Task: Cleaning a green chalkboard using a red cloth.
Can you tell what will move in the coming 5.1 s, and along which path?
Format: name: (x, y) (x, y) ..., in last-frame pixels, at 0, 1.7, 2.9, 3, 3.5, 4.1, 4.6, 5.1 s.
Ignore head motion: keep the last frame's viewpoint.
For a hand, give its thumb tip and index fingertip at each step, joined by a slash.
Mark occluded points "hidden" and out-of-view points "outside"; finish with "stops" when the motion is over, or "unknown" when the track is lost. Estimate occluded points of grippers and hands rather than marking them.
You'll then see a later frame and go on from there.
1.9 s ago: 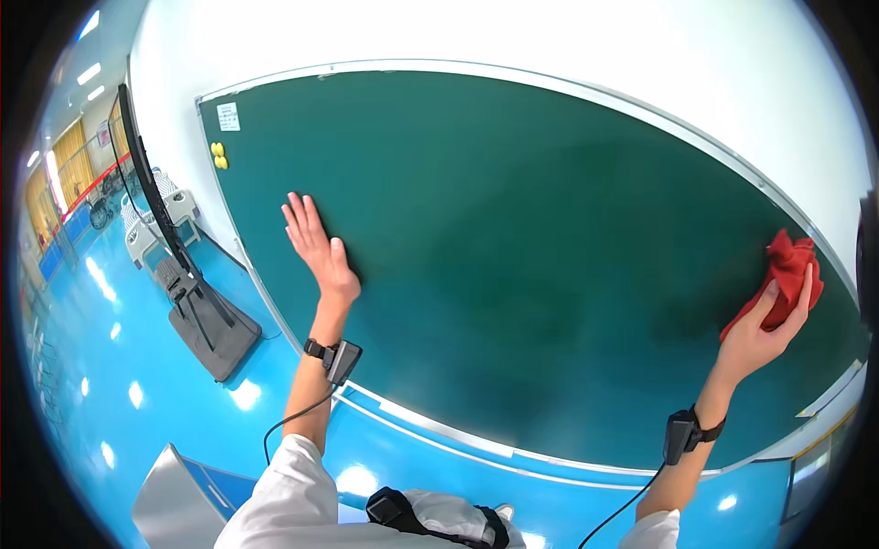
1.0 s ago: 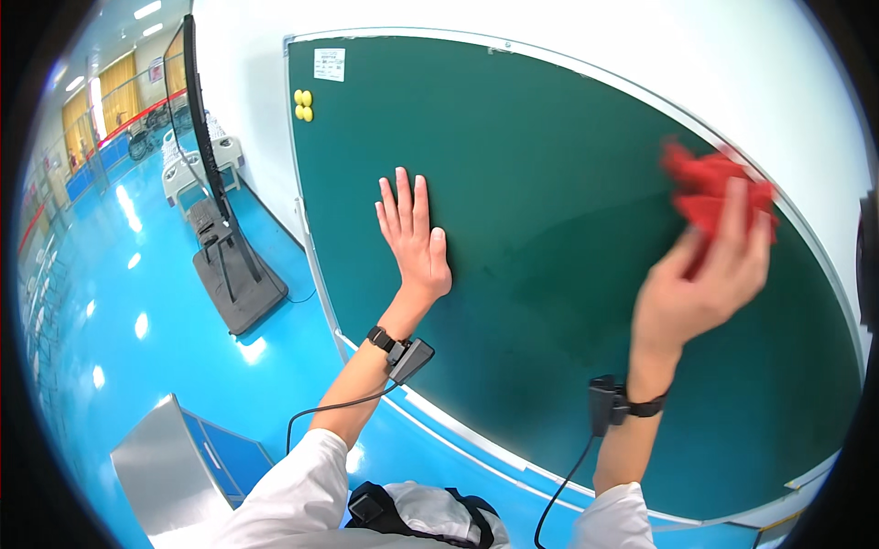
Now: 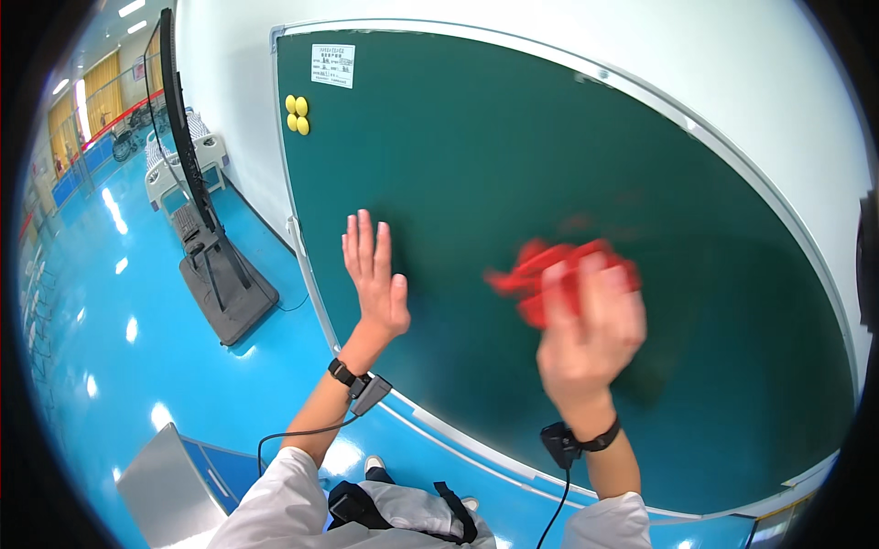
red cloth: (563, 277) (604, 285) (438, 289) (450, 284) (426, 222) (783, 287) (801, 314) (405, 224)
left hand: (403, 275)/(383, 219) (388, 269)/(381, 224) (395, 265)/(392, 222) (391, 265)/(389, 223) (374, 268)/(365, 224) (380, 277)/(368, 233) (375, 283)/(366, 239) (363, 288)/(352, 246)
right hand: (566, 300)/(555, 287) (606, 303)/(605, 269) (450, 307)/(447, 301) (462, 303)/(456, 294) (433, 241)/(426, 228) (759, 283)/(798, 265) (793, 300)/(821, 293) (394, 241)/(394, 233)

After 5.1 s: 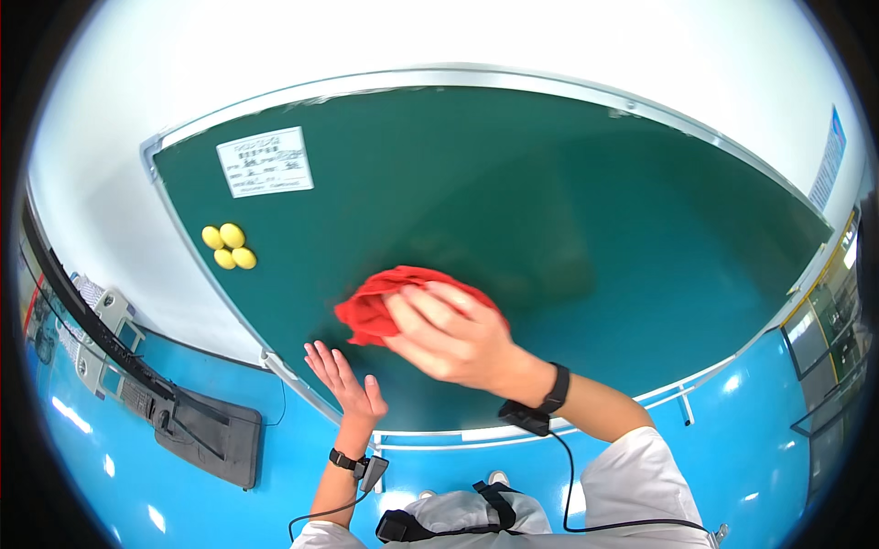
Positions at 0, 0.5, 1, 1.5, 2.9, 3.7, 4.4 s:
red cloth: (405, 305) (410, 214) (458, 206) (367, 348) (298, 332) (350, 260) (363, 354)
left hand: (367, 376)/(335, 346) (342, 379)/(313, 352) (348, 377)/(325, 350) (319, 388)/(284, 362) (256, 345)/(287, 313) (251, 356)/(270, 321) (254, 355)/(273, 320)
right hand: (404, 327)/(401, 320) (422, 257)/(396, 235) (484, 233)/(463, 204) (388, 354)/(380, 353) (316, 340)/(295, 337) (384, 270)/(345, 240) (382, 359)/(365, 357)

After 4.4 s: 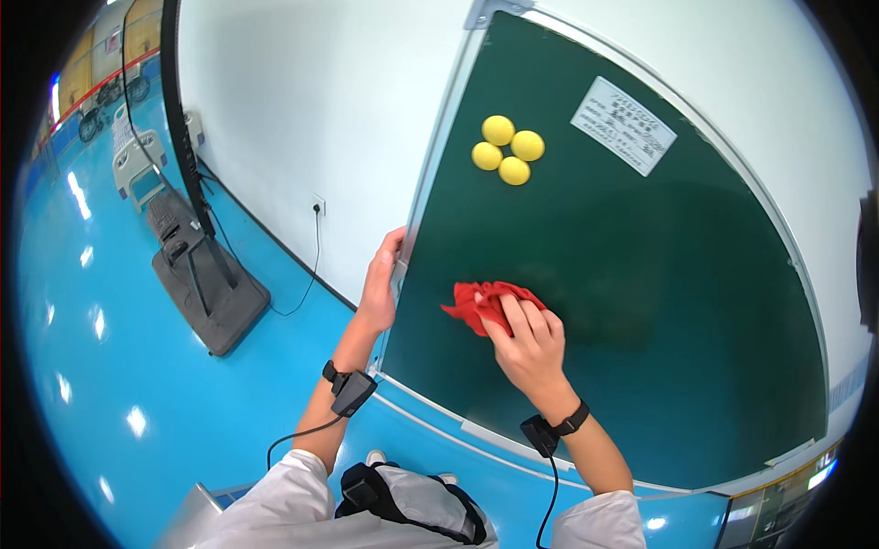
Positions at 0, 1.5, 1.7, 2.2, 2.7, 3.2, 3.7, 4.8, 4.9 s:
red cloth: (492, 306) (461, 303) (506, 339) (582, 370) (711, 414) (666, 375) (673, 370) (723, 412) (746, 412)
left hand: (384, 248)/(413, 228) (406, 269)/(379, 211) (447, 281)/(436, 216) (492, 299)/(464, 228) (522, 307)/(493, 239) (516, 303)/(491, 236) (562, 334)/(528, 264) (710, 401)/(725, 357) (708, 396)/(721, 353)
right hand: (504, 319)/(494, 310) (452, 322)/(454, 308) (508, 352)/(515, 345) (560, 384)/(590, 385) (695, 410)/(722, 415) (662, 380)/(682, 371) (655, 375)/(685, 364) (716, 413)/(732, 407) (741, 420)/(761, 410)

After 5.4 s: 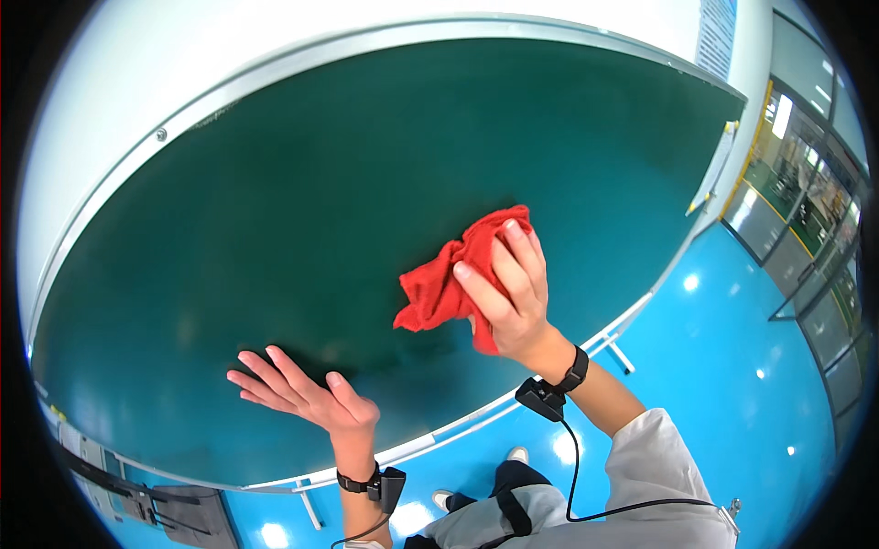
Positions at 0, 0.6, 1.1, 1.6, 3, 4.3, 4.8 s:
red cloth: (464, 279) (646, 222) (625, 95) (661, 220) (638, 242) (385, 369) (447, 342)
left hand: (326, 375)/(261, 345) (335, 366)/(247, 355) (482, 281)/(410, 237) (472, 280)/(411, 238) (276, 388)/(187, 384) (197, 439)/(160, 422) (197, 444)/(158, 422)
right hand: (470, 281)/(456, 263) (640, 218)/(653, 202) (632, 121)/(650, 86) (660, 213)/(661, 206) (632, 240)/(647, 228) (398, 372)/(379, 362) (442, 354)/(471, 325)

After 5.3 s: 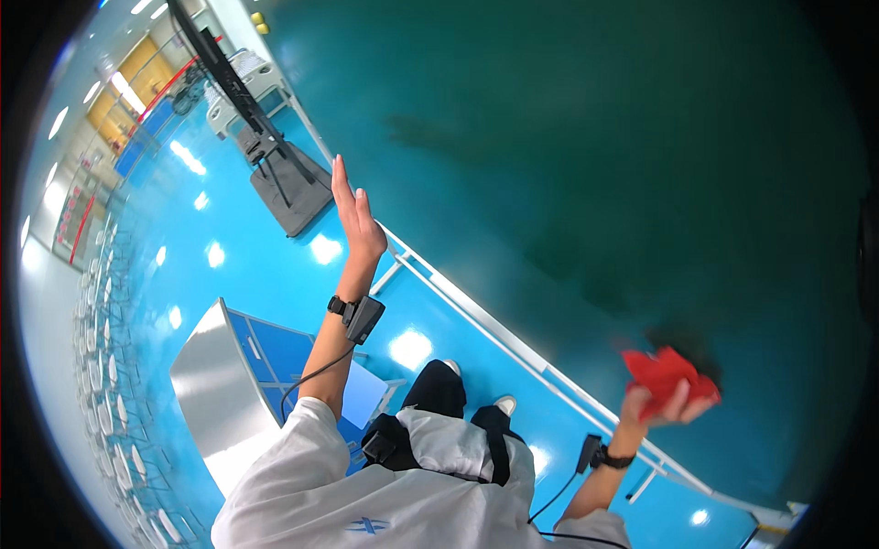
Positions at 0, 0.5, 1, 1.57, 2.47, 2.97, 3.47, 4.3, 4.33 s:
red cloth: (669, 380) (626, 410) (562, 370) (590, 402) (392, 220) (477, 298) (516, 332) (604, 407) (594, 392)
left hand: (360, 187)/(341, 155) (338, 203)/(323, 184) (345, 200)/(341, 177) (342, 195)/(353, 177) (328, 211)/(356, 192) (332, 185)/(354, 169) (332, 159)/(305, 135) (432, 231)/(414, 182) (432, 231)/(414, 182)
right hand: (658, 364)/(683, 383) (624, 405)/(645, 414) (564, 367)/(577, 377) (592, 400)/(606, 408) (387, 224)/(383, 210) (470, 299)/(476, 285) (518, 329)/(515, 323) (592, 387)/(622, 405) (583, 380)/(613, 395)

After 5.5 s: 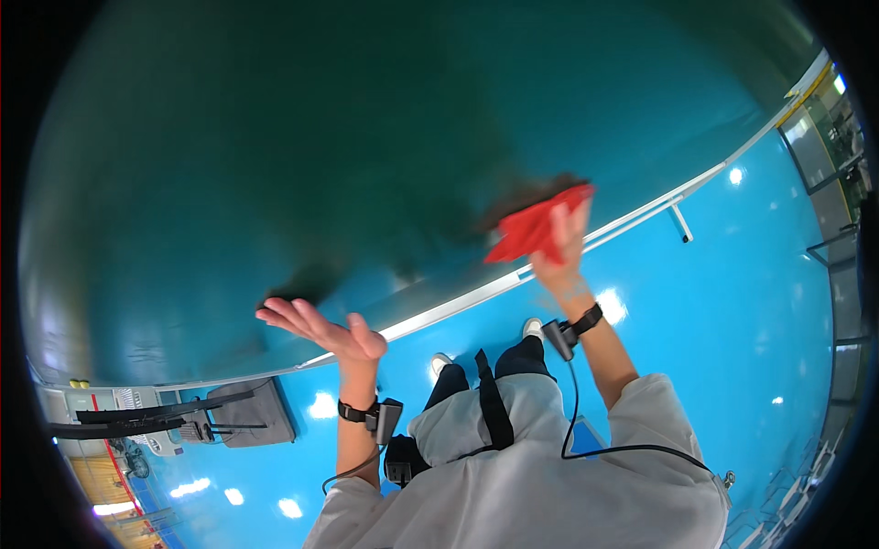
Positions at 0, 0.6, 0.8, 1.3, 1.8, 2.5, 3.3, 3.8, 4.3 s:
red cloth: (540, 226) (504, 241) (650, 174) (511, 242) (557, 215) (653, 163) (696, 128) (628, 153) (438, 193)
left hand: (352, 315)/(292, 298) (439, 261)/(372, 237) (431, 254)/(368, 233) (449, 269)/(379, 239) (392, 270)/(326, 256) (382, 281)/(297, 272) (330, 290)/(255, 303) (302, 313)/(245, 324) (355, 301)/(340, 310)
right hand: (536, 233)/(545, 207) (520, 241)/(506, 231) (624, 179)/(650, 153) (528, 238)/(504, 236) (562, 218)/(564, 196) (640, 185)/(660, 144) (693, 127)/(695, 111) (639, 159)/(636, 129) (480, 197)/(424, 194)

